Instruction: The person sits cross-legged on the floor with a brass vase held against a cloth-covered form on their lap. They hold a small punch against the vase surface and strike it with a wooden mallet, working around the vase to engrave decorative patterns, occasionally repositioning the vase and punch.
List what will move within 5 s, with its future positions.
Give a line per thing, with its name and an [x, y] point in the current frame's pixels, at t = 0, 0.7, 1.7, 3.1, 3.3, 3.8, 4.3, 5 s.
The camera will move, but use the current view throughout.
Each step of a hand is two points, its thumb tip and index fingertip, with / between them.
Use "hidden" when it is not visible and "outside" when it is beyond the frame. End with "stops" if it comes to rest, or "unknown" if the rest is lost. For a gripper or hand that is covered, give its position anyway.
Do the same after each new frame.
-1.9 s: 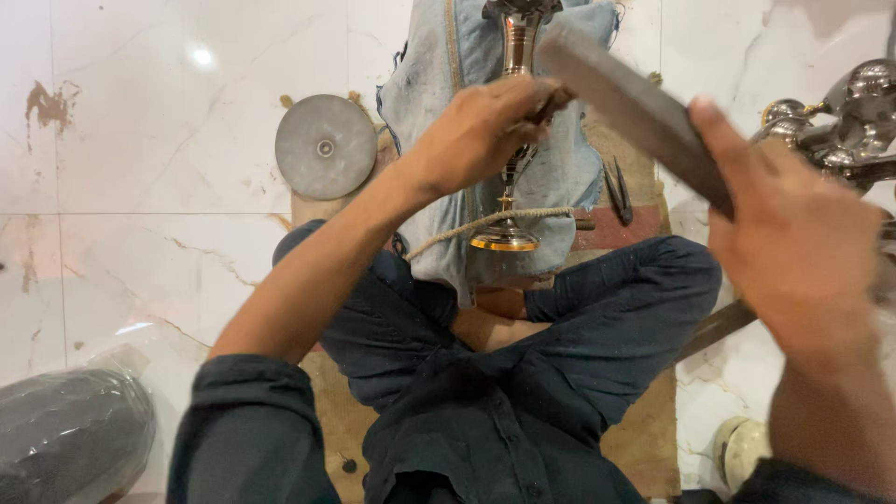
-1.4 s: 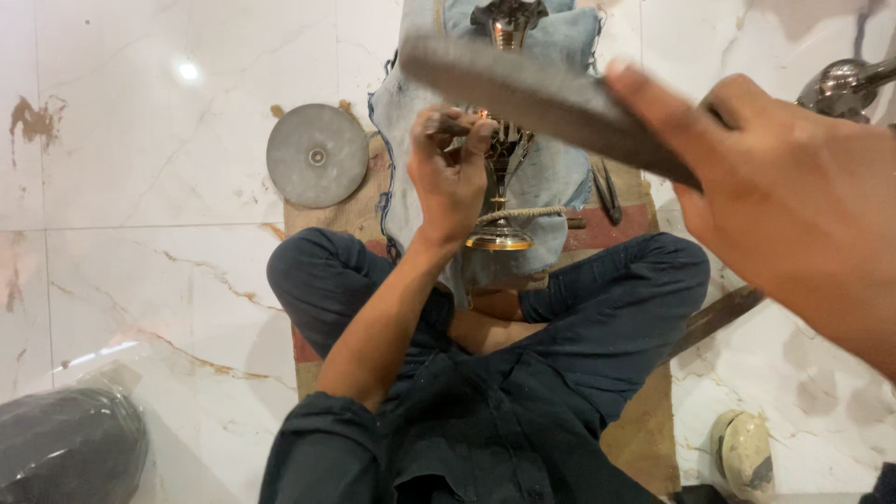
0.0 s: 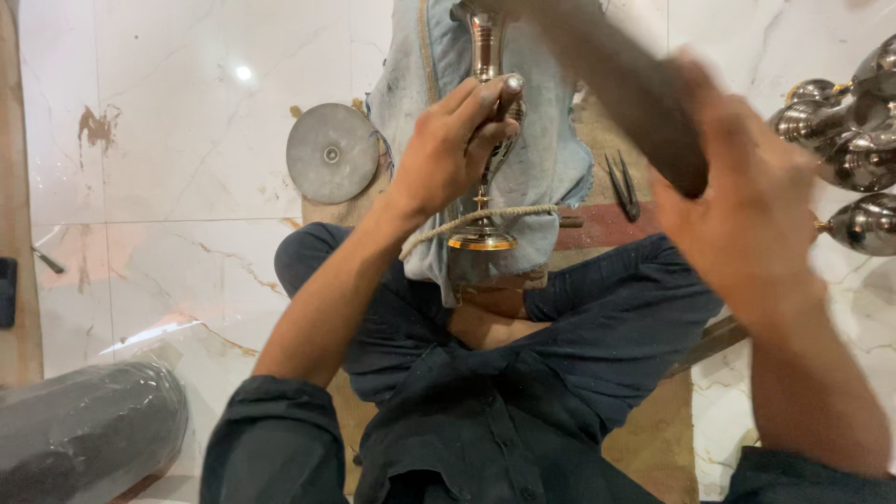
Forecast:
small metal punch: [504, 104] [503, 27] [465, 73] [444, 121] [465, 89] [511, 85] [480, 21] [528, 119]
flat wooden mallet stick: [665, 126] [642, 191] [659, 80] [575, 85] [632, 73] [681, 101] [641, 159] [623, 214]
left hand: [511, 126]/[511, 86] [519, 75]/[529, 10] [477, 102]/[471, 50] [467, 108]/[447, 89] [486, 105]/[470, 75] [513, 112]/[525, 70] [492, 66]/[497, 6] [507, 136]/[555, 106]
right hand: [665, 159]/[664, 81] [604, 233]/[664, 160] [673, 134]/[653, 32] [627, 92]/[478, 45] [663, 123]/[569, 2] [651, 132]/[648, 26] [605, 203]/[653, 118] [596, 225]/[654, 203]

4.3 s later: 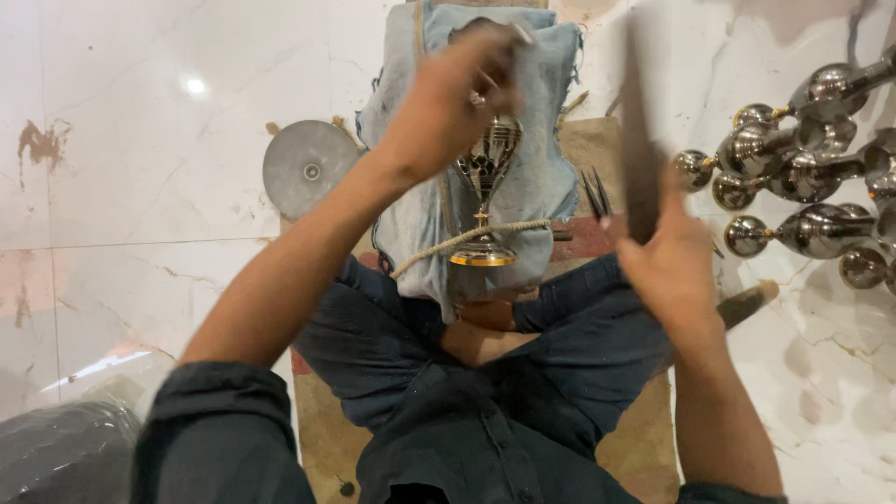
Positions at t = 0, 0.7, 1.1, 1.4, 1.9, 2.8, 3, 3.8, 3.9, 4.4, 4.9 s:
small metal punch: [501, 56] [541, 145] [531, 152] [543, 113] [513, 92] [352, 105] [288, 162] [273, 198] [281, 191] [295, 186] [301, 182]
flat wooden mallet stick: [644, 182] [620, 230] [601, 248] [563, 222] [661, 144] [557, 65] [600, 176] hidden hidden hidden [536, 329]
left hand: [509, 97]/[519, 44] [521, 161]/[567, 134] [508, 158]/[553, 145] [514, 139]/[569, 97] [503, 122]/[536, 63] [383, 109]/[362, 92] [313, 157]/[286, 144] [297, 177]/[276, 166] [305, 173]/[284, 161] [318, 170]/[297, 158] [328, 171]/[304, 155]
right hand: [610, 222]/[655, 146] [599, 242]/[651, 221] [580, 253]/[619, 250] [563, 256]/[617, 195] [637, 184]/[695, 104] [627, 132]/[544, 25] [617, 225]/[615, 145] [472, 259]/[459, 241] [494, 252]/[483, 236] [509, 253]/[504, 236] [539, 295]/[560, 271]

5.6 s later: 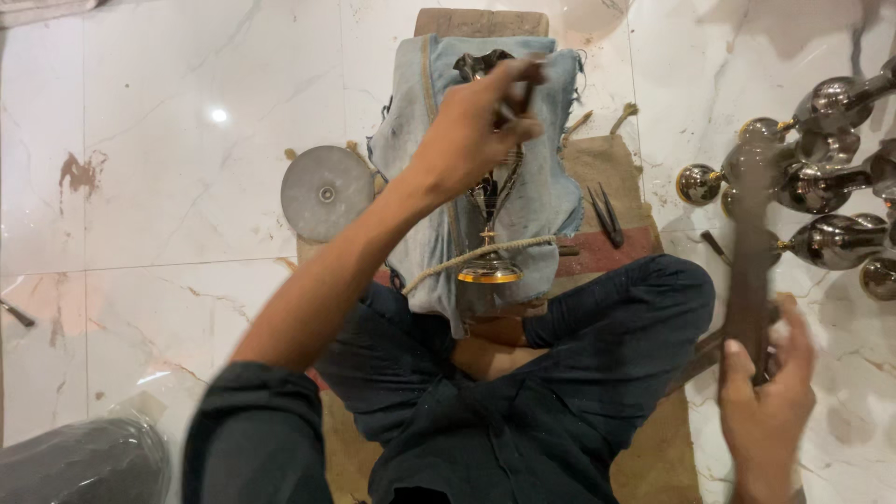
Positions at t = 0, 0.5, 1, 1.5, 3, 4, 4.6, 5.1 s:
small metal punch: [524, 95] [586, 138] [582, 171] [578, 158] [411, 68] [555, 149] [541, 164] [496, 118]
flat wooden mallet stick: [749, 287] [698, 234] [611, 263] [664, 251] [528, 139] [630, 226] [610, 252] [649, 155]
left hand: [537, 129]/[541, 75] [560, 158]/[590, 125] [549, 178]/[574, 175] [550, 169]/[572, 159] [437, 53]/[422, 45] [533, 164]/[585, 145] [513, 177]/[551, 167] [494, 142]/[516, 100]
right hand: [721, 352]/[779, 314] [627, 267]/[691, 232] [581, 290]/[633, 260] [601, 276]/[657, 235] [515, 189]/[544, 123] [611, 241]/[659, 216] [584, 261]/[633, 232] [639, 183]/[690, 83]

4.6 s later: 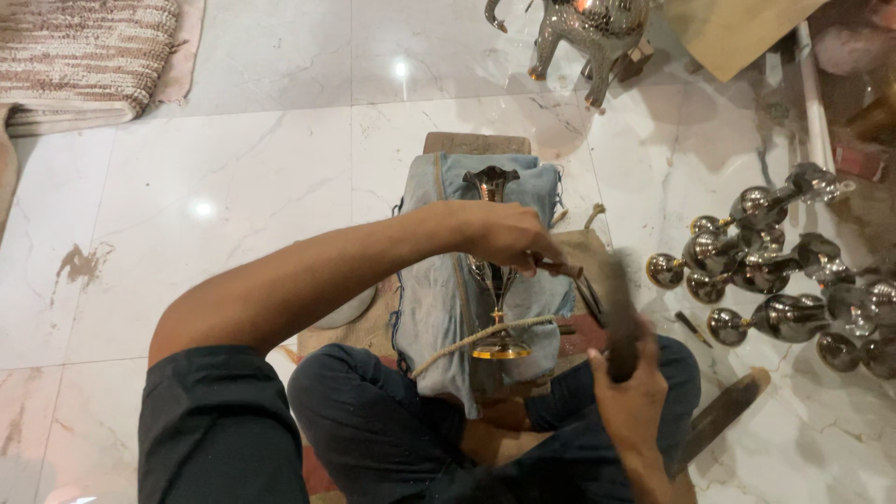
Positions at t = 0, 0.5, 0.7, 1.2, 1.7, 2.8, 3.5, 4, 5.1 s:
small metal punch: [552, 266] [515, 230] [491, 234] [469, 241] [477, 209] [548, 278] [501, 244] [472, 252] [519, 242]
flat wooden mallet stick: [622, 343] [652, 260] [659, 216] [586, 230] [634, 281] [608, 350] [750, 219] [642, 263] [713, 245]
left hand: [529, 277]/[561, 269] [513, 249]/[532, 216] [501, 245]/[503, 217] [492, 248]/[480, 236] [496, 228]/[488, 202] [527, 290]/[563, 277] [506, 266]/[518, 235] [490, 258]/[481, 233] [522, 264]/[534, 226]
right hand: [595, 353]/[636, 325] [642, 283]/[673, 208] [627, 251]/[681, 150] [635, 245]/[548, 202] [625, 313]/[641, 237] [599, 359]/[635, 343] [653, 284]/[714, 228] [620, 274]/[564, 197] [668, 283]/[712, 222]

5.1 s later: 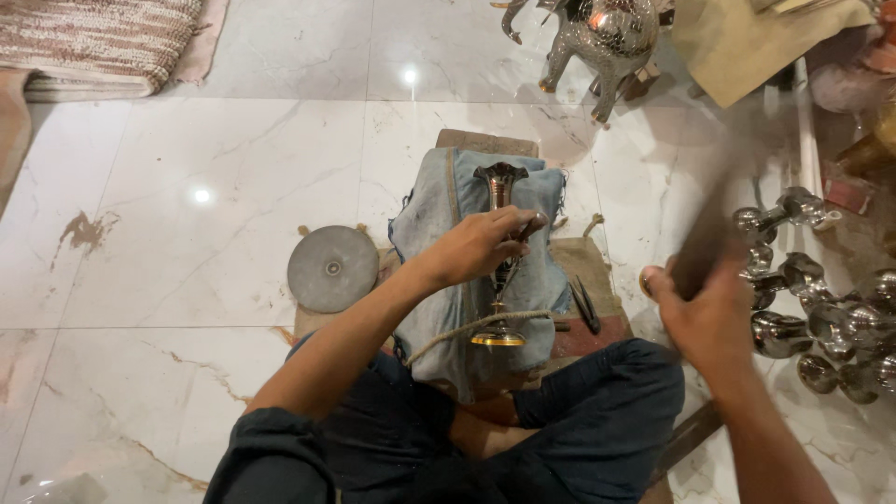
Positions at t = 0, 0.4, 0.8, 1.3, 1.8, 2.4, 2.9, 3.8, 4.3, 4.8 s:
small metal punch: [525, 230] [541, 247] [523, 252] [469, 255] [469, 241] [522, 251] [510, 257] [467, 247] [505, 257] [508, 247]
flat wooden mallet stick: [707, 238] [628, 313] [635, 301] [583, 246] [600, 265] [676, 282] [659, 301] [589, 237] [626, 306] [726, 285]
left hand: [526, 251]/[541, 215] [528, 266]/[559, 237] [517, 268]/[542, 247] [492, 257]/[484, 249] [493, 253]/[479, 232] [524, 267]/[535, 236] [518, 273]/[525, 246] [492, 257]/[479, 238] [506, 274]/[517, 254] [506, 265]/[517, 246]
right hand: [663, 273]/[707, 217] [624, 324]/[669, 289] [628, 316]/[668, 274] [611, 265]/[526, 221] [610, 287]/[569, 224] [658, 311]/[667, 237] [674, 327]/[658, 265] [602, 267]/[563, 205] [648, 331]/[632, 266] [643, 319]/[698, 271]

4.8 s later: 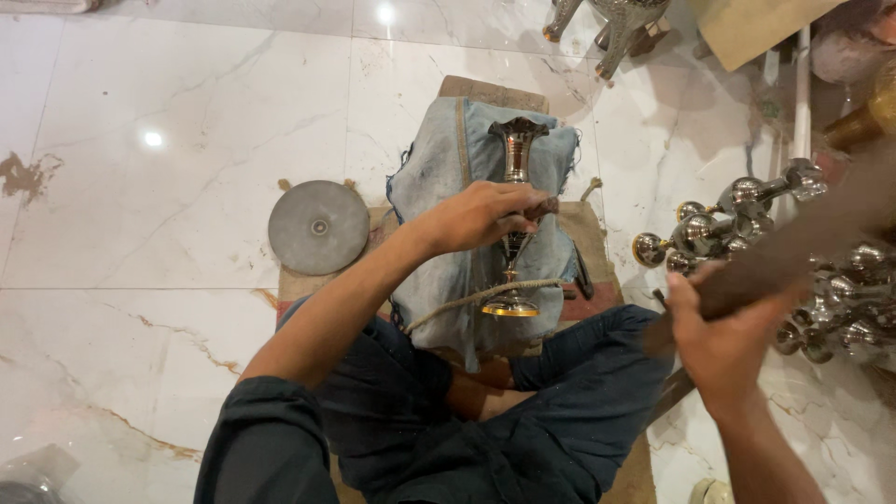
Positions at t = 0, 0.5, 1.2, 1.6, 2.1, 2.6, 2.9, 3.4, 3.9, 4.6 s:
small metal punch: [536, 210] [440, 198] [505, 185] [505, 187] [512, 182] [559, 180] [571, 196] [544, 162] [588, 208] [516, 183]
flat wooden mallet stick: [777, 259] [633, 254] [647, 257] [700, 155] [660, 147] [708, 167] [675, 237] [677, 252] [732, 294] [697, 184]
left hand: [533, 229]/[547, 209] [466, 203]/[446, 187] [534, 194]/[506, 167] [531, 191]/[507, 167] [534, 191]/[521, 171] [556, 203]/[567, 172] [563, 218]/[588, 185] [560, 196]/[576, 167] [568, 223]/[606, 203] [528, 192]/[522, 164]
right hand: [683, 290]/[746, 244] [631, 279]/[666, 229] [629, 283]/[665, 229] [701, 188]/[699, 105] [663, 169]/[616, 94] [683, 218]/[689, 154] [663, 239]/[699, 184] [642, 280]/[678, 227] [662, 289]/[719, 271] [696, 191]/[683, 115]

